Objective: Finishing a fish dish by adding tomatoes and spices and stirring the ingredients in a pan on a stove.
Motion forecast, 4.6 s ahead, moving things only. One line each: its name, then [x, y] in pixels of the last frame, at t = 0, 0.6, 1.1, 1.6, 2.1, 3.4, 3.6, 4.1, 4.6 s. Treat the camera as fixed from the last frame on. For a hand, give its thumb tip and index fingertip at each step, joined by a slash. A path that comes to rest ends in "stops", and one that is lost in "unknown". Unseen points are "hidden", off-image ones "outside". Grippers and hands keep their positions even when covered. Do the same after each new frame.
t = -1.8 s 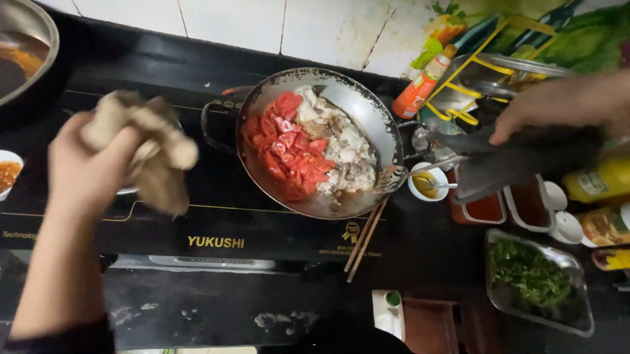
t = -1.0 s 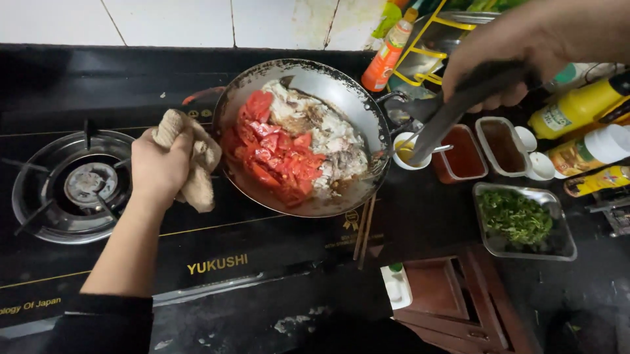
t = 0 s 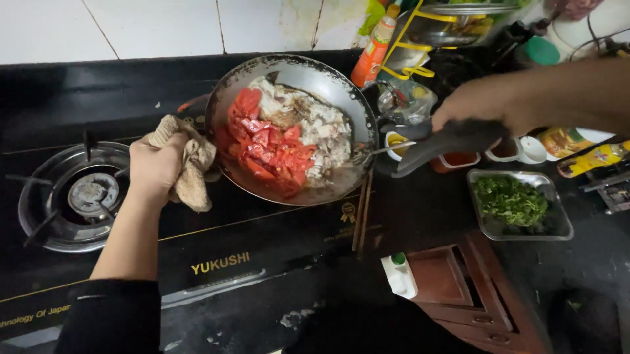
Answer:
beige cloth: [188, 160] [191, 169] [206, 180] [193, 171] [189, 157] [208, 174] [210, 173] [219, 173] [219, 179]
two-handled metal wok: [291, 130] [296, 128] [308, 131] [307, 133] [311, 132] [317, 135] [322, 132] [333, 127] [332, 128]
slotted metal spatula: [384, 150] [401, 155] [410, 102] [397, 110] [391, 123] [373, 156] [369, 164] [355, 180] [340, 193]
dark grey pot holder: [448, 143] [463, 177] [465, 127] [458, 97] [458, 120] [410, 193] [404, 200] [366, 193] [346, 211]
floured fish: [313, 128] [320, 126] [326, 125] [326, 125] [329, 125] [320, 125] [321, 121] [314, 131] [293, 144]
left hand: [181, 135]/[188, 143] [189, 142]/[187, 149] [209, 156]/[200, 162] [202, 147]/[193, 149] [193, 134]/[196, 147] [209, 148]/[200, 153] [210, 143]/[209, 155] [206, 128]/[224, 146] [191, 133]/[213, 154]
right hand: [436, 140]/[446, 169] [446, 159]/[444, 163] [443, 116]/[453, 119] [446, 92]/[446, 97] [443, 106]/[435, 99] [416, 178]/[401, 172] [406, 183]/[392, 176] [387, 216]/[380, 184] [373, 238]/[361, 201]

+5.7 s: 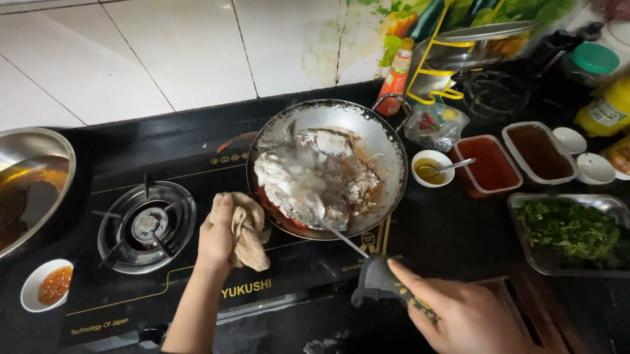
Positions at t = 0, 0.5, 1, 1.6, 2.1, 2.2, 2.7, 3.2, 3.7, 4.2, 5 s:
beige cloth: [244, 229] [250, 235] [258, 243] [266, 248] [270, 249] [268, 249] [245, 231] [233, 206] [228, 193] [229, 189] [227, 185]
two-handled metal wok: [327, 169] [326, 167] [321, 166] [320, 165] [321, 166] [322, 168] [325, 169] [330, 173] [329, 177] stops
slotted metal spatula: [348, 242] [360, 237] [346, 236] [355, 220] [356, 225] [348, 235] [407, 158] [414, 151] [410, 166] [411, 167] [409, 180]
dark grey pot holder: [379, 279] [397, 275] [379, 264] [376, 232] [375, 241] [372, 256] [481, 192] [482, 127] [484, 137] [472, 127] [479, 150]
left hand: [229, 197]/[241, 209] [232, 204]/[244, 212] [235, 215]/[249, 220] [241, 219]/[253, 223] [246, 223]/[259, 232] [244, 222]/[257, 230] [234, 203]/[238, 216] [227, 176]/[224, 190] [224, 162]/[223, 177] [222, 162]/[225, 171] [220, 157]/[223, 168]
right hand: [413, 307]/[389, 259] [440, 305]/[410, 253] [413, 292]/[385, 249] [424, 244]/[383, 217] [427, 258]/[382, 226] [410, 276]/[381, 243] [479, 173]/[465, 167] [467, 118]/[461, 118] [463, 131]/[460, 129] [450, 124]/[467, 142] [456, 144]/[463, 159]

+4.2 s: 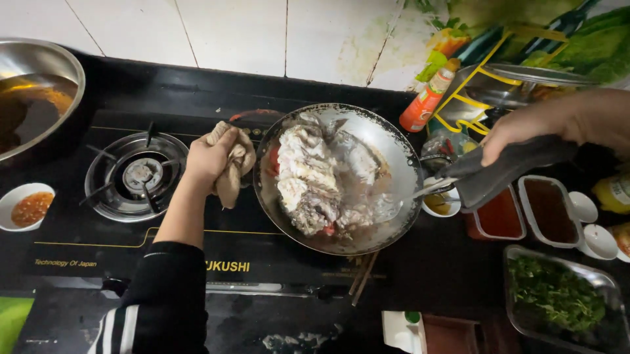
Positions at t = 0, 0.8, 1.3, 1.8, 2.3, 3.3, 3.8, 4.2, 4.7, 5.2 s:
beige cloth: [233, 161] [232, 156] [220, 126] [345, 322] [490, 237] [461, 290] [458, 286] [445, 307] [398, 306] [372, 296]
two-handled metal wok: [338, 179] [337, 182] [335, 180] [335, 180] [335, 180] [331, 190] [339, 186] [338, 191] [335, 181] [347, 175]
slotted metal spatula: [425, 191] [420, 204] [417, 228] [436, 222] [449, 222] [420, 274] [404, 285] [384, 288] [353, 279] [331, 257]
dark grey pot holder: [502, 169] [503, 195] [498, 251] [502, 226] [517, 207] [476, 247] [447, 267] [418, 277] [375, 290] [341, 272]
floured fish: [309, 177] [307, 178] [307, 171] [307, 171] [307, 171] [310, 168] [317, 167] [313, 169] [313, 160] [331, 155]
left hand: [233, 132]/[234, 142] [233, 126]/[233, 138] [211, 93]/[205, 104] [321, 311]/[327, 300] [479, 233]/[482, 225] [452, 278]/[426, 263] [454, 274]/[430, 247] [442, 293]/[424, 264] [421, 288]/[410, 279] [435, 302]/[416, 283]
right hand: [480, 159]/[491, 182] [480, 181]/[483, 198] [493, 250]/[486, 259] [484, 220]/[460, 205] [492, 193]/[471, 197] [483, 238]/[452, 234] [461, 261]/[431, 256] [440, 280]/[411, 259] [414, 305]/[381, 272] [364, 289]/[357, 267]

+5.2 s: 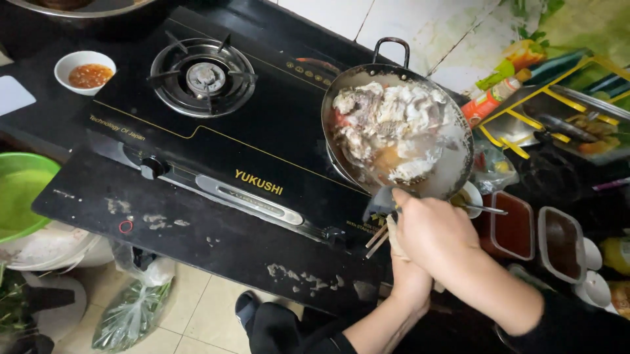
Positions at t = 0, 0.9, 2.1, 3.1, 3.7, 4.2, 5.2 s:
beige cloth: [396, 239] [418, 246] [390, 239] [415, 253] [418, 259] [417, 264] [412, 252]
slotted metal spatula: [376, 187] [418, 195] [390, 185] [466, 196] [456, 193] [440, 210] [438, 188]
dark grey pot holder: [382, 203] [459, 218] [398, 201] [503, 201] [477, 203] [457, 234] [465, 198]
floured fish: [388, 113] [394, 116] [398, 112] [397, 120] [396, 119] [403, 121] [391, 122]
left hand: [458, 255]/[441, 238] [432, 241]/[420, 221] [432, 247]/[424, 236] [428, 251]/[419, 233] [426, 259]/[418, 243] [430, 264]/[426, 249] [425, 254]/[420, 241]
right hand: [403, 220]/[396, 204] [488, 224]/[467, 203] [414, 217]/[416, 214] [567, 187]/[515, 185] [527, 205]/[481, 197] [477, 251]/[467, 237] [524, 197]/[469, 188]

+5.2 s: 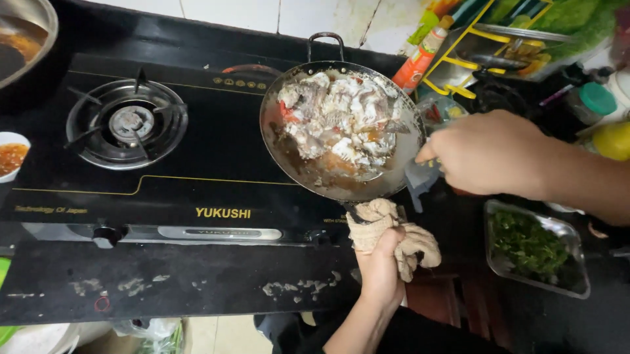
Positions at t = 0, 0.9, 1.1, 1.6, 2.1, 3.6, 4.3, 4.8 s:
beige cloth: [391, 236] [382, 229] [369, 223] [368, 225] [378, 231] [390, 215] [360, 212] [337, 210]
two-handled metal wok: [343, 132] [326, 124] [322, 123] [324, 125] [323, 128] [319, 114] [320, 117] [324, 117]
slotted metal spatula: [394, 171] [373, 172] [366, 173] [369, 182] [398, 171] [402, 118] [402, 147] [396, 143]
dark grey pot holder: [421, 174] [389, 183] [382, 181] [385, 188] [433, 172] [426, 117] [436, 137] [423, 131]
floured fish: [338, 110] [323, 103] [317, 100] [324, 104] [320, 105] [314, 93] [318, 94] [328, 95]
left hand: [403, 234]/[395, 223] [392, 224]/[386, 217] [390, 216]/[382, 216] [389, 221]/[381, 217] [383, 219]/[375, 220] [390, 219]/[382, 202] [363, 204]/[332, 205] [330, 200]/[329, 200]
right hand: [471, 160]/[422, 161] [412, 189]/[407, 192] [398, 190]/[399, 196] [403, 205]/[403, 202] [466, 171]/[437, 162] [457, 99]/[462, 109] [456, 129]/[436, 126] [439, 116]/[426, 121]

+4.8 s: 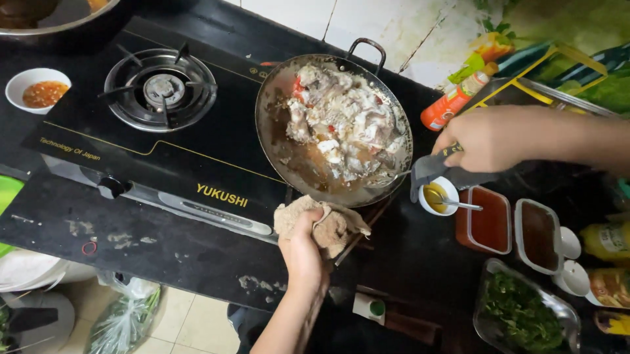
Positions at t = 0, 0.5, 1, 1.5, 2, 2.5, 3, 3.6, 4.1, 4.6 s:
two-handled metal wok: [334, 131] [325, 127] [325, 130] [327, 135] [325, 133] [327, 134] [320, 132] stops
slotted metal spatula: [401, 174] [392, 182] [403, 173] [387, 183] [383, 181] [379, 184] [374, 181] [365, 179] [372, 184] [360, 184]
dark grey pot holder: [430, 170] [423, 191] [463, 186] [412, 188] [427, 205] [404, 185] [419, 206] [385, 187] [404, 190] [389, 200]
floured fish: [344, 111] [336, 109] [334, 111] [336, 116] [333, 114] [335, 115] [325, 114] [328, 115] [324, 114] [322, 115]
left hand: [318, 212]/[318, 212] [320, 212]/[316, 215] [319, 212]/[308, 208] [323, 218]/[319, 217] [327, 211]/[316, 212] [324, 217]/[320, 214] [326, 215]/[319, 214] [324, 218]/[317, 216] [329, 213]/[317, 218] [332, 212]/[320, 219]
right hand: [448, 159]/[436, 161] [456, 190]/[427, 182] [470, 174]/[459, 163] [438, 182]/[423, 177] [432, 199]/[431, 188] [428, 182]/[413, 176] [419, 195]/[423, 187] [405, 190]/[401, 183] [416, 192]/[417, 178] [392, 204]/[396, 192]

